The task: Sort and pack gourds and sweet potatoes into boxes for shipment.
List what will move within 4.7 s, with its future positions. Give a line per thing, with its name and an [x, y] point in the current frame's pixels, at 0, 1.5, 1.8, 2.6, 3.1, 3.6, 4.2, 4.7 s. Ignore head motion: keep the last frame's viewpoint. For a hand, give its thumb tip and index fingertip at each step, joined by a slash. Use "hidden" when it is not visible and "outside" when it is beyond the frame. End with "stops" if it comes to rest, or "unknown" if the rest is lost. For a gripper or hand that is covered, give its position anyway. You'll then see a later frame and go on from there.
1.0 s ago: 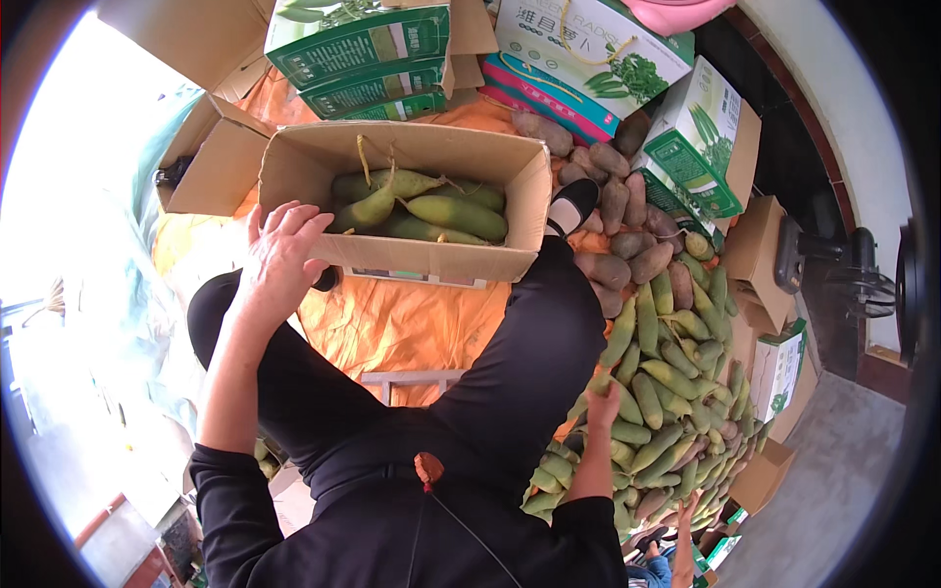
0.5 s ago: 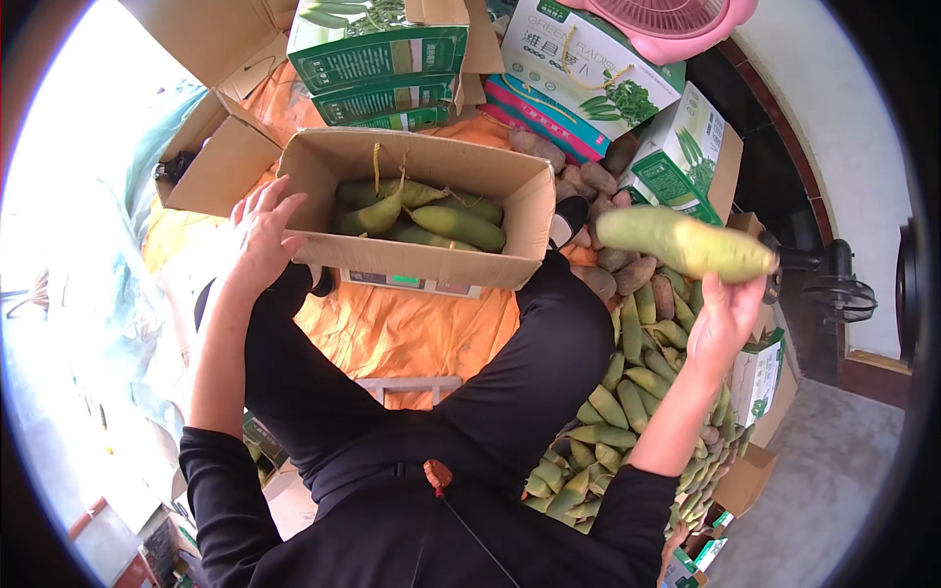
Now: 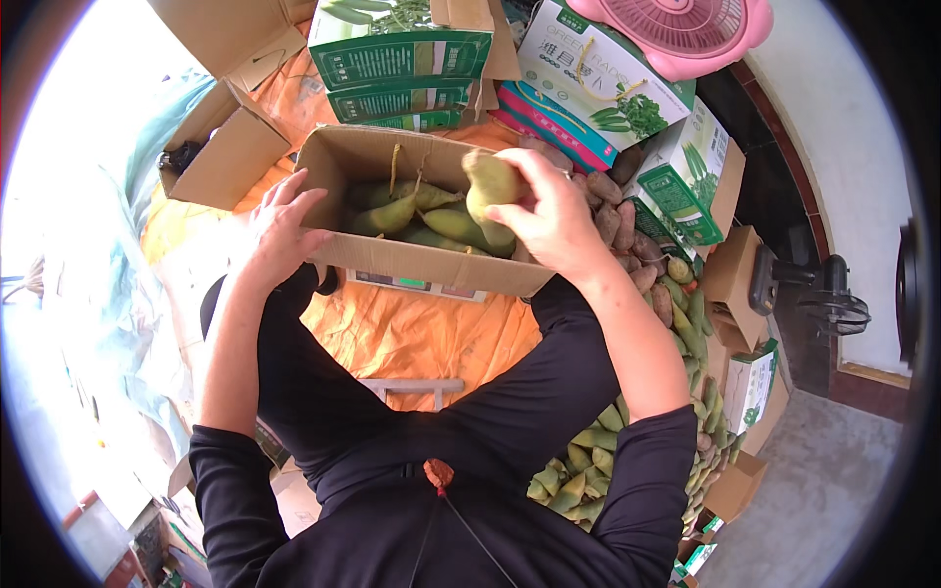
long green gourd with a yellowish end: [493, 191] [430, 231] stops
green gourd with a pale tip: hidden hidden [515, 428] [514, 421] [554, 395] [649, 223] [437, 195] [437, 195]
left hand: [320, 237]/[319, 191] [295, 203]/[301, 172] [304, 197]/[309, 169] [295, 203]/[301, 174] [304, 219]/[307, 185] [324, 215]/[325, 183] [317, 206]/[316, 176] [319, 201]/[315, 172]
right hand: [487, 210]/[496, 163] [490, 427]/[494, 425] [508, 443]/[511, 445] [488, 432]/[503, 435] [531, 412]/[547, 403] [634, 269]/[656, 212] [497, 187]/[505, 141] [569, 206]/[572, 183]

